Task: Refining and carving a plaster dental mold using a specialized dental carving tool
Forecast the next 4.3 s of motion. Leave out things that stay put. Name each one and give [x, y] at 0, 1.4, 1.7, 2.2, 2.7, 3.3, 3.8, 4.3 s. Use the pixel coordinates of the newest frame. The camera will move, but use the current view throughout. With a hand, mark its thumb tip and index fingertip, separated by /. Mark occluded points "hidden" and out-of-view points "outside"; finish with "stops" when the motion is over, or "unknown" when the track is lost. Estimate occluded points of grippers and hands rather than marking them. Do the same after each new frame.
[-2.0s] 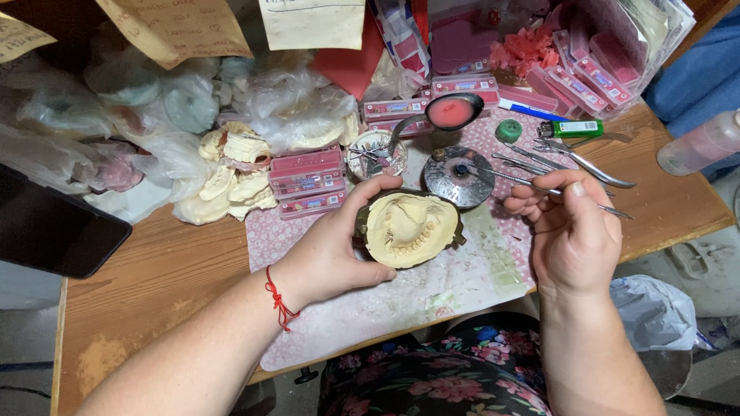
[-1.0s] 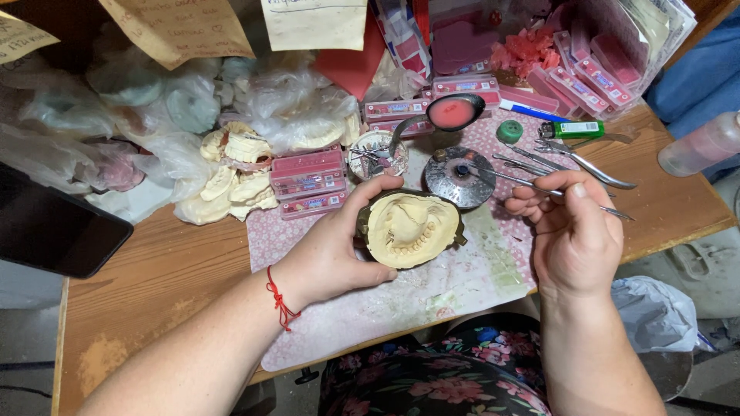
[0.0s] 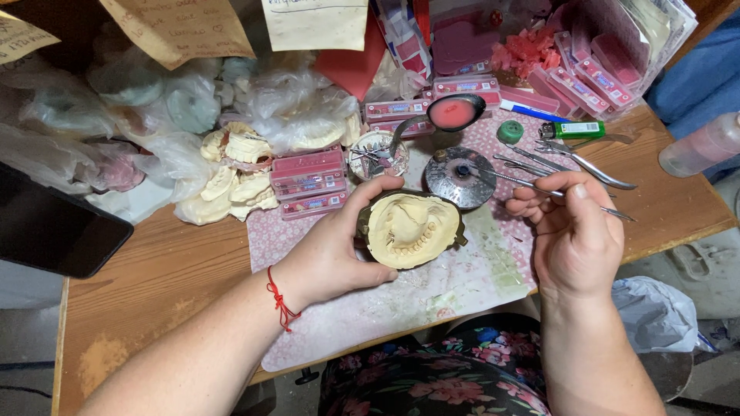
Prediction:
thin metal dental carving tool: [553, 193] [551, 193] [551, 193] [553, 193] [574, 212] [507, 269] [503, 265] [480, 253]
right hand: [573, 186]/[544, 184] [573, 187]/[543, 185] [572, 188]/[543, 185] [573, 187]/[544, 185] [600, 209]/[565, 197] [524, 268]/[505, 267] [517, 265]/[500, 266] [464, 245]/[461, 263]

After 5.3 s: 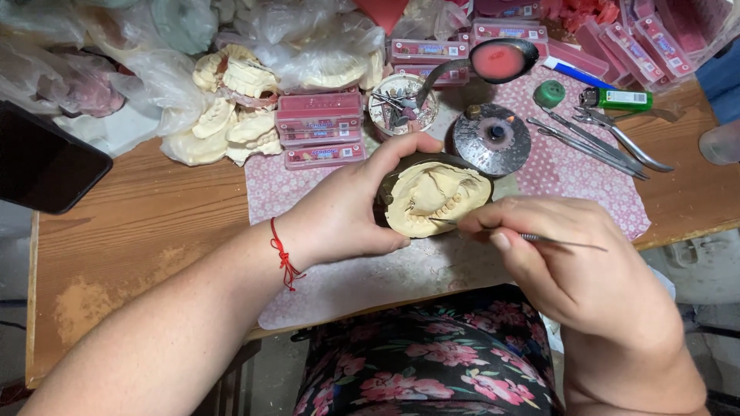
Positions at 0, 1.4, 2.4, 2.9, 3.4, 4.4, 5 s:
thin metal dental carving tool: [519, 235] [529, 242] [499, 286] [513, 282] [506, 286] [504, 284] [528, 294]
right hand: [497, 235]/[470, 226] [534, 240]/[507, 234] [503, 301]/[474, 272] [520, 295]/[490, 271] [514, 298]/[482, 278] [510, 296]/[480, 278] [537, 301]/[508, 292]

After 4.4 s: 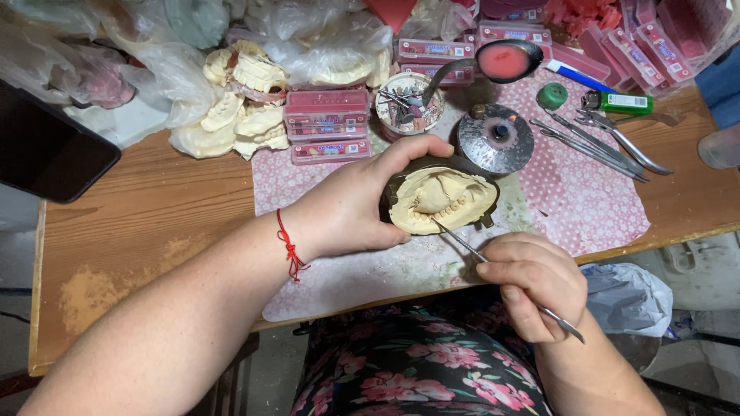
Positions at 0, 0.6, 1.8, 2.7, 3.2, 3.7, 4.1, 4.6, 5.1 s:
thin metal dental carving tool: [506, 278] [530, 288] [603, 160] stops
right hand: [513, 290]/[483, 272] [539, 295]/[510, 286] [631, 151]/[601, 151] [627, 148]/[594, 148] [632, 148]/[598, 148] [633, 147]/[601, 149] [633, 149]/[600, 149] [633, 150]/[602, 149] [625, 151]/[599, 150]

